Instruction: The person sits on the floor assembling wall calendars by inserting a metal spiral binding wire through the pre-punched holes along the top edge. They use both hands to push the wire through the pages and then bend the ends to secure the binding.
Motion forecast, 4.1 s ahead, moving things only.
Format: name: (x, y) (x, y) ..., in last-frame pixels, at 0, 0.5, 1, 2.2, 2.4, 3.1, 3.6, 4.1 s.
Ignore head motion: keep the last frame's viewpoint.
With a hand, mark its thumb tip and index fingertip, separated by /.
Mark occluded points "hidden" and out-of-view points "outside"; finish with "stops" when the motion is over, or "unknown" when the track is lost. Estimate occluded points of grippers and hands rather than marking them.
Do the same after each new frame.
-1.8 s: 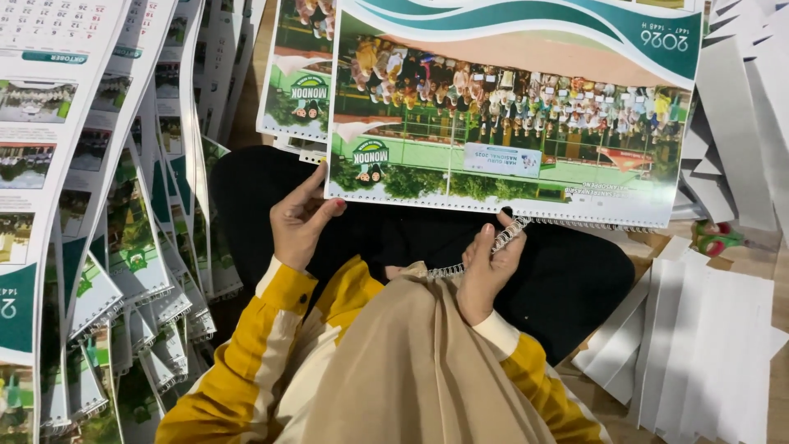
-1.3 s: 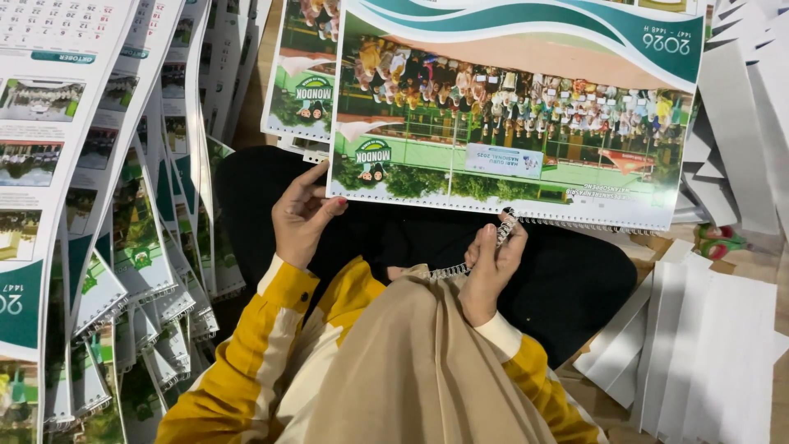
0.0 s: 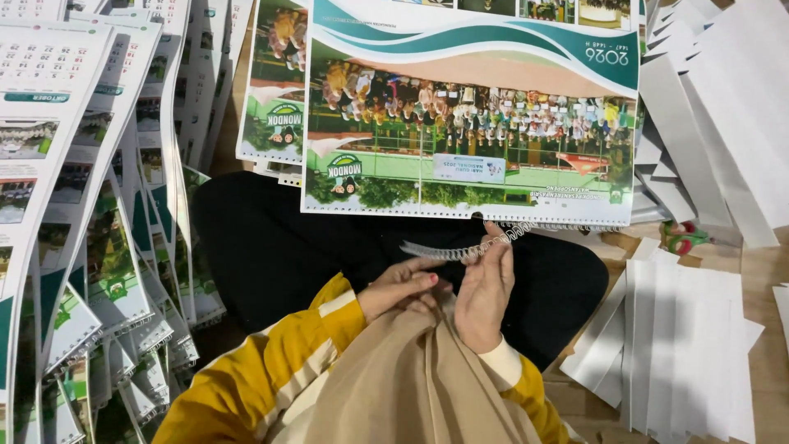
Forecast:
metal spiral binding wire: (459, 253) (401, 228) (397, 218) (394, 217) stops
left hand: (437, 278)/(444, 262) (366, 229)/(369, 222) (362, 213)/(362, 221) (360, 211)/(355, 212) (359, 209)/(354, 211) (358, 211)/(354, 214) (357, 211)/(354, 209) (358, 210)/(355, 207)
right hand: (504, 245)/(489, 227) (445, 227)/(436, 221) (439, 214)/(435, 228) (435, 209)/(440, 229) (437, 208)/(437, 231) (432, 216)/(424, 234) (436, 208)/(425, 226) (431, 208)/(422, 225)

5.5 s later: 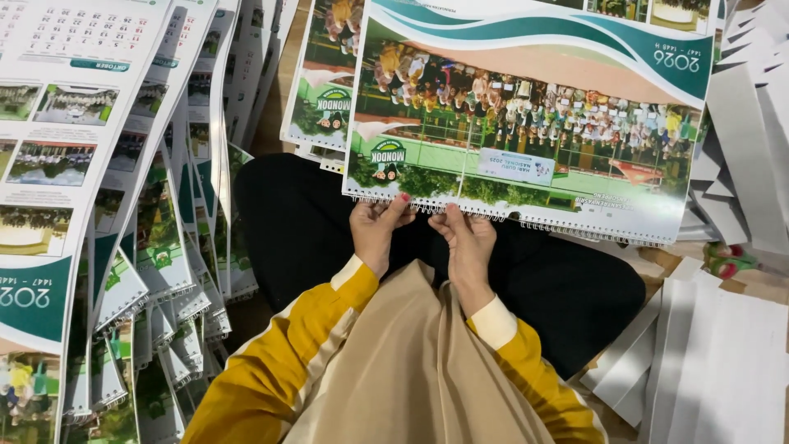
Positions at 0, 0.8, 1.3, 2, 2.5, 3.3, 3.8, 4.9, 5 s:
left hand: (404, 197)/(398, 198) (385, 186)/(394, 205) (345, 182)/(354, 183) (352, 184)/(353, 178) (361, 187)/(363, 181) (379, 198)/(378, 198) (378, 200)/(375, 201) (381, 206)/(372, 194) (381, 204)/(373, 193)
right hand: (451, 205)/(455, 216) (452, 206)/(461, 217) (441, 201)/(444, 216) (445, 204)/(456, 219) (447, 214)/(462, 229) (451, 213)/(457, 228) (466, 213)/(459, 229) (487, 218)/(489, 217) (487, 217)/(490, 217)

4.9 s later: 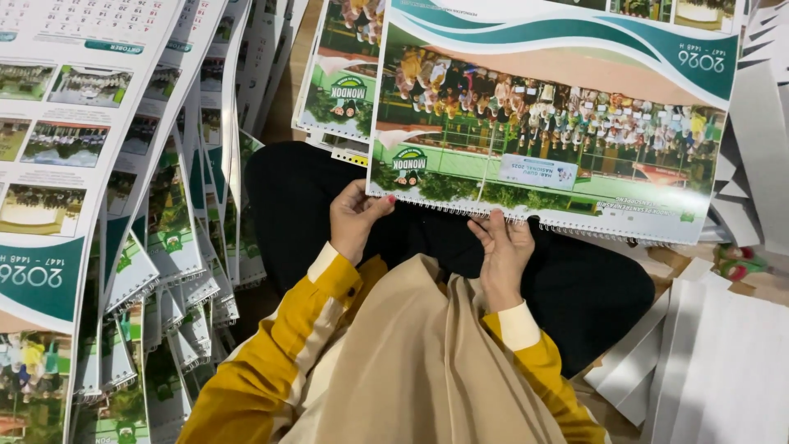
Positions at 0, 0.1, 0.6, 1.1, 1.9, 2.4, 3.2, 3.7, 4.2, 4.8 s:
left hand: (392, 198)/(383, 186) (392, 196)/(384, 185) (395, 192)/(386, 180) (395, 191)/(389, 183) (394, 193)/(386, 191) (394, 192)/(387, 194) (395, 197)/(385, 202) (406, 199)/(388, 194) (403, 197)/(393, 196) (411, 204)/(395, 193)
right hand: (498, 214)/(500, 212) (498, 213)/(501, 213) (499, 214)/(501, 215) (500, 214)/(501, 215) (499, 212)/(501, 215) (504, 210)/(500, 219) (470, 214)/(479, 224) (469, 216)/(480, 224) (460, 214)/(466, 224) (460, 217)/(467, 227)

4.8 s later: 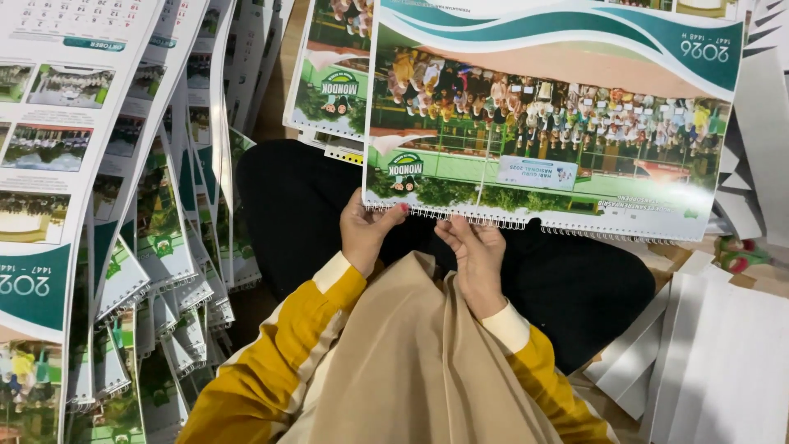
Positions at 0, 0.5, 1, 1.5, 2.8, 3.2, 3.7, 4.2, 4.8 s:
metal spiral binding wire: (445, 216) (444, 215) (447, 220) (450, 226) stops
left hand: (406, 203)/(390, 192) (409, 199)/(393, 194) (405, 210)/(394, 203) (407, 215)/(397, 208) (407, 225)/(398, 217) (406, 219)/(397, 211) (407, 217)/(398, 214) (409, 229)/(400, 219) (406, 219)/(398, 214)
right hand: (457, 215)/(464, 226) (435, 208)/(437, 222) (438, 213)/(434, 224) (432, 219)/(430, 232) (482, 229)/(481, 236) (482, 224)/(491, 235) (507, 223)/(509, 232) (513, 227)/(512, 226) (521, 231)/(519, 228)

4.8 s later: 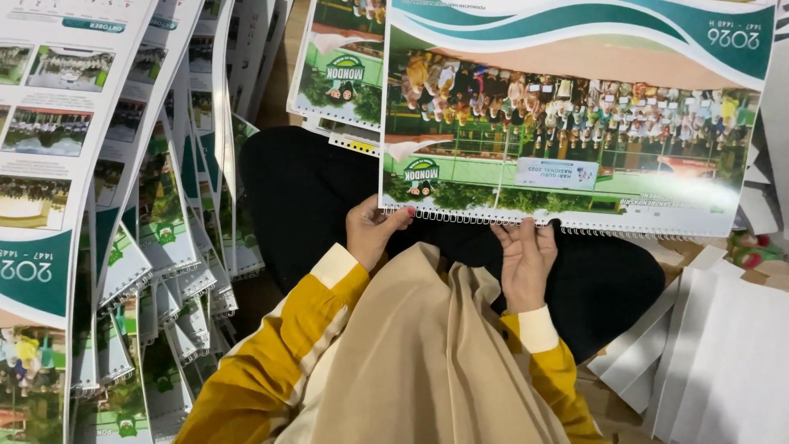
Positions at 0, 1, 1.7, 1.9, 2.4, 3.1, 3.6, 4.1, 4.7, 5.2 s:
2026 wall calendar with green photo cover: (570, 116) (571, 114) (571, 108) (574, 105) (577, 104) (582, 100) (604, 99) (627, 93) (614, 96) (601, 102)
metal spiral binding wire: (461, 218) (466, 218) (462, 206) (464, 206) (467, 202) (470, 203) (500, 197) (576, 148) (514, 200) (492, 207)
left hand: (413, 209)/(405, 205) (413, 210)/(402, 206) (419, 192)/(408, 183) (420, 198)/(411, 185) (428, 194)/(415, 184) (428, 192)/(417, 186) (436, 169)/(445, 156) (507, 106)/(503, 112) (439, 166)/(441, 144) (439, 203)/(437, 198)
right hand: (530, 224)/(529, 221) (452, 211)/(448, 219) (510, 209)/(512, 207) (506, 209)/(510, 208) (482, 203)/(492, 210) (482, 201)/(489, 213) (551, 201)/(540, 217) (632, 198)/(582, 192) (575, 218)/(557, 217) (580, 206)/(560, 217)

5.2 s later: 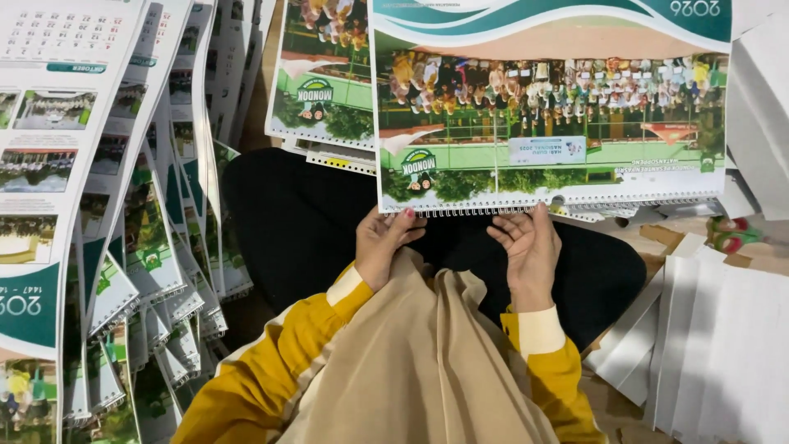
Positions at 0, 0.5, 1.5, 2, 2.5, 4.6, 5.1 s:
2026 wall calendar with green photo cover: (550, 105) (538, 104) (509, 107) (487, 101) (434, 81) hidden hidden
metal spiral binding wire: (461, 211) (444, 209) (408, 210) (381, 201) (294, 177) hidden hidden
2026 wall calendar with green photo cover: (322, 74) (322, 74) (322, 74) (322, 74) (322, 74) (322, 74) (475, 54)
left hand: (410, 212)/(409, 206) (388, 203)/(386, 197) (402, 205)/(396, 209) (349, 186)/(338, 193) (362, 192)/(363, 203) unknown
right hand: (542, 204)/(526, 215) (511, 201)/(517, 212) (520, 213)/(510, 226) (655, 230)/(661, 220) (554, 235)/(545, 228) (649, 201)/(654, 183) (666, 200)/(661, 181)

